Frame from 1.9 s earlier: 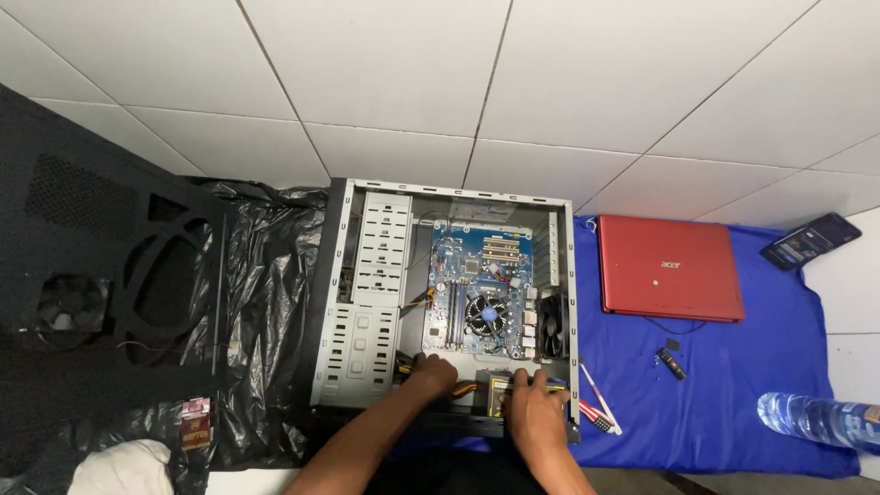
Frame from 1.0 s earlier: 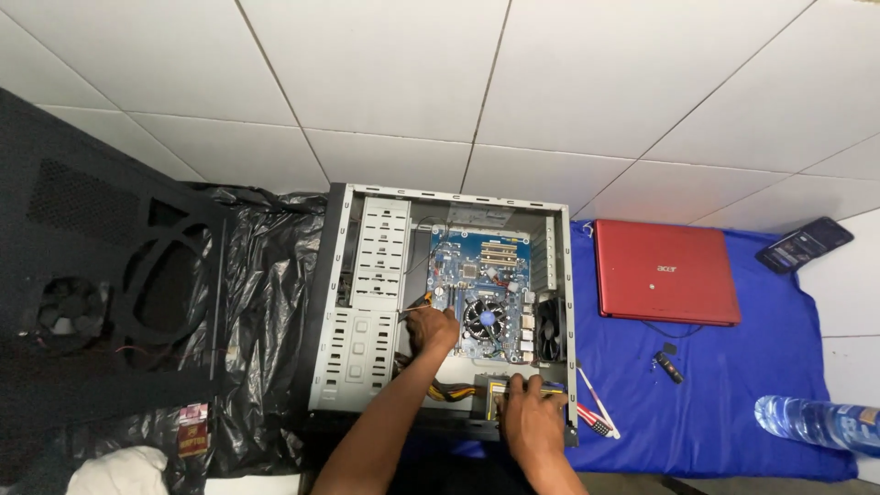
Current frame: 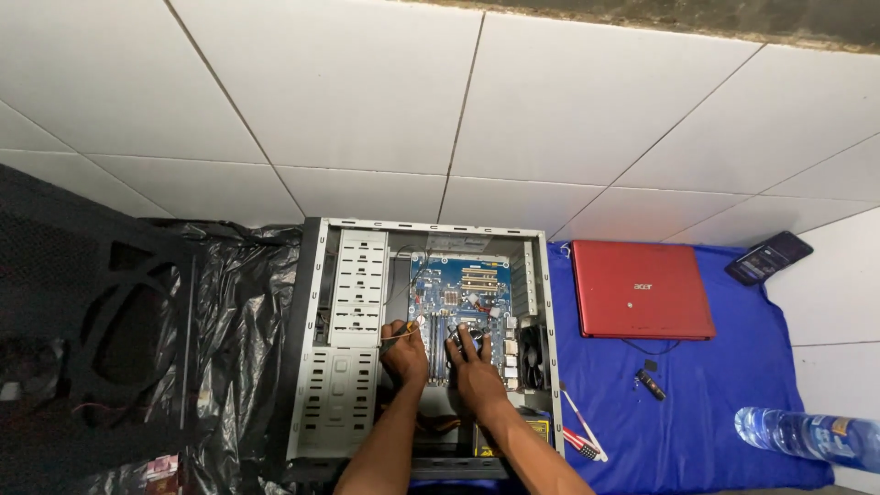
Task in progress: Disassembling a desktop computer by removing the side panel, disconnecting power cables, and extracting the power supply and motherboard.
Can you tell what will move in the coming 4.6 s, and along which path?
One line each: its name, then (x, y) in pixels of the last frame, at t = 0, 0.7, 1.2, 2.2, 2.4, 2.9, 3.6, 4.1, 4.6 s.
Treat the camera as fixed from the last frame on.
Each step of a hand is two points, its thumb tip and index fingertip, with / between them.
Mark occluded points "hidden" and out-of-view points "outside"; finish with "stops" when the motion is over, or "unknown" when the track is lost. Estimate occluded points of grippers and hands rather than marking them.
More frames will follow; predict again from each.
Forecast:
left hand: (416, 323)/(407, 332) (416, 321)/(416, 325) (413, 327)/(413, 330) (401, 338)/(402, 323) (403, 341)/(411, 347) (410, 366)/(413, 374) (411, 367)/(420, 372) (417, 366)/(422, 370) (428, 369)/(429, 369)
right hand: (477, 374)/(451, 340) (416, 394)/(417, 354) (423, 384)/(419, 351) (429, 369)/(420, 360) (441, 350)/(425, 338) (409, 333)/(414, 330) (410, 328)/(414, 334) (403, 327)/(400, 342) (397, 335)/(393, 347)

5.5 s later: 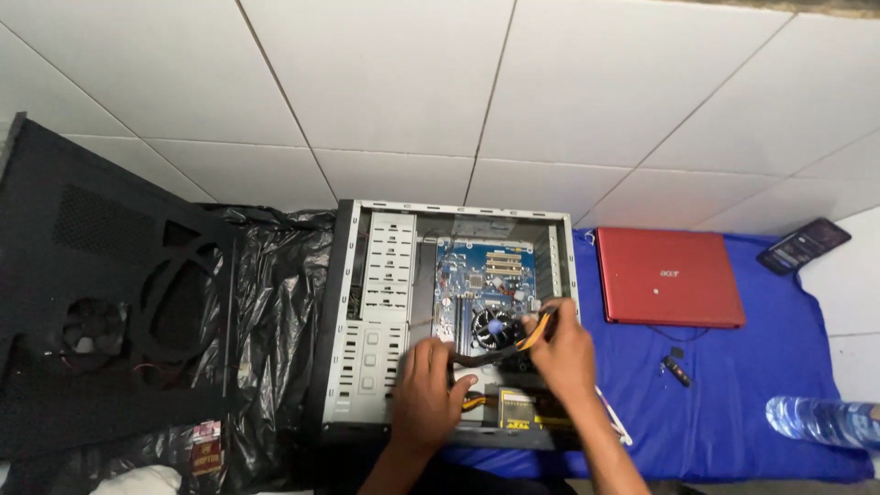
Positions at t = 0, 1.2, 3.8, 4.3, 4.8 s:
black and yellow power supply with cables: (529, 410) (519, 412) outside outside (779, 261)
left hand: (473, 376)/(453, 350) (418, 335)/(422, 332) (706, 333)/(668, 231) (765, 298)/(746, 295) (661, 259)/(642, 251)
right hand: (527, 320)/(548, 312) (497, 415)/(525, 371) unknown

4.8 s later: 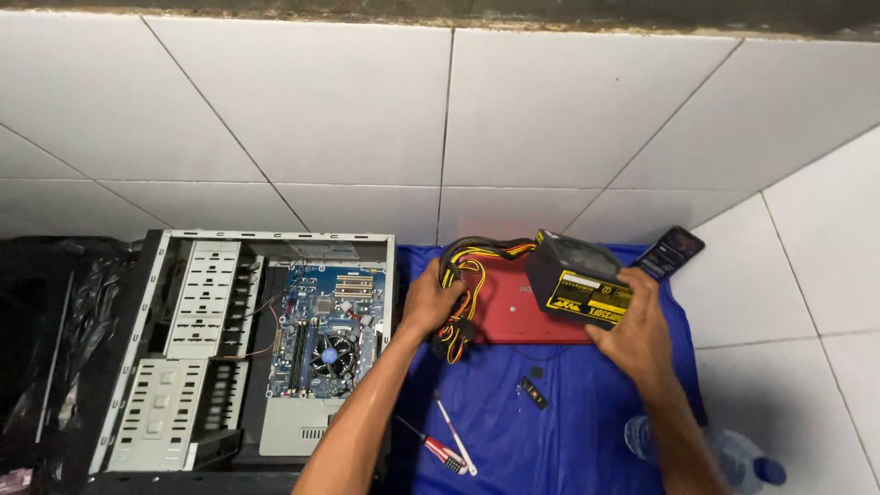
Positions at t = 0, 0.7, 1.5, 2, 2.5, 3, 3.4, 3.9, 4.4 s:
black and yellow power supply with cables: (580, 281) (566, 291) (559, 287) stops
small black rectangular module: (533, 393) (533, 393) (533, 393) (527, 398) (534, 403) (532, 414) stops
left hand: (461, 282)/(450, 274) (458, 290)/(453, 275) (502, 321)/(513, 313) (496, 392)/(507, 387) (497, 409)/(514, 396) (442, 468)/(453, 446) outside outside outside
right hand: (591, 327)/(621, 276) (574, 325)/(591, 301) (570, 344)/(585, 324) (529, 415)/(528, 388) (534, 419)/(537, 398) (546, 390)/(540, 388) (535, 380)/(531, 367) (555, 326)/(552, 322) (550, 320)/(543, 316)

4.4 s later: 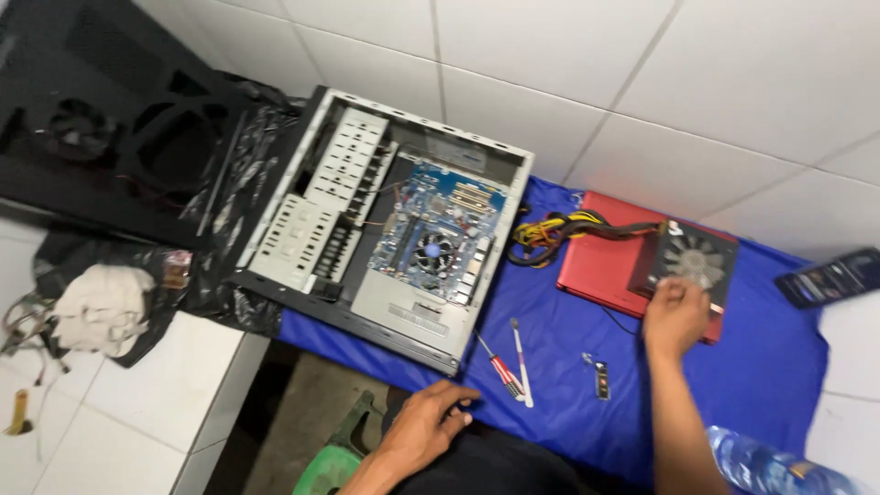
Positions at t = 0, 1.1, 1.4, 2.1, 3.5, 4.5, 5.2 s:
red-handled screwdriver: (500, 368) (490, 352) (486, 347) (434, 283) stops
left hand: (465, 413)/(478, 394) (373, 248)/(377, 230) (397, 258)/(397, 237) stops
right hand: (668, 290)/(662, 285) (471, 389)/(482, 371) (472, 351)/(491, 346) (426, 290)/(442, 281) stops

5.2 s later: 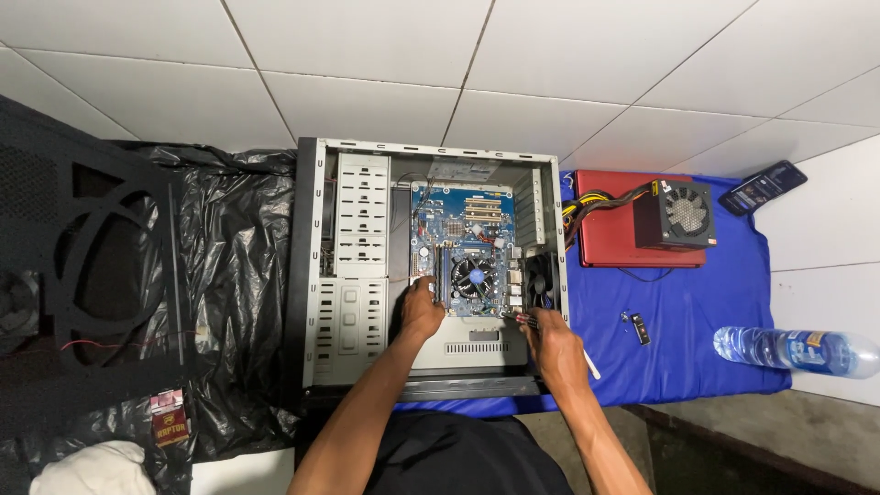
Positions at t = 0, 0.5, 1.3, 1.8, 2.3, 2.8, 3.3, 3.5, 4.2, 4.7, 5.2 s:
red-handled screwdriver: (523, 318) (523, 320) (517, 313) (514, 310) (517, 309) (519, 311) (517, 310) (518, 309) (509, 311) stops
left hand: (440, 303)/(434, 281) (440, 304)/(434, 281) (440, 302)/(431, 279) (500, 318)/(513, 308) (505, 318)/(513, 315) (508, 320)/(515, 316) (505, 318)/(509, 313) (492, 334)/(494, 329) (497, 334)/(491, 317) stops
right hand: (522, 330)/(529, 316) (523, 331)/(529, 318) (514, 317)/(517, 311) (506, 309)/(522, 304) (515, 311)/(522, 301) (523, 315)/(527, 305) (528, 315)/(525, 316) (518, 311)/(527, 302) (520, 315)/(519, 310) stops

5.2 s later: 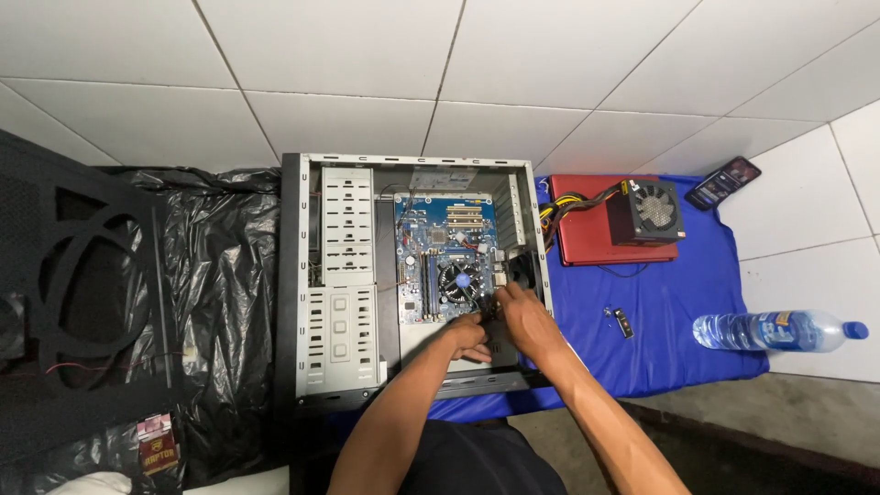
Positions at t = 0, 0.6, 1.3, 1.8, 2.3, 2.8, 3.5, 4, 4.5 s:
red-handled screwdriver: (495, 304) (497, 304) (544, 323) (545, 327) (515, 315) (512, 316) (504, 313) stops
left hand: (487, 339)/(486, 320) (483, 334)/(480, 317) (485, 323)/(489, 308) (480, 329)/(487, 325) (477, 350)/(475, 334) (470, 355)/(470, 344) (470, 352)/(461, 349) (465, 346)/(460, 354) (468, 336)/(468, 341)
right hand: (500, 310)/(500, 305) (512, 309)/(507, 306) (557, 334)/(554, 328) (555, 333)/(556, 325) (517, 328)/(519, 312) (512, 329)/(515, 314) (515, 329)/(503, 314) (514, 317)/(511, 317) (504, 308)/(528, 320)

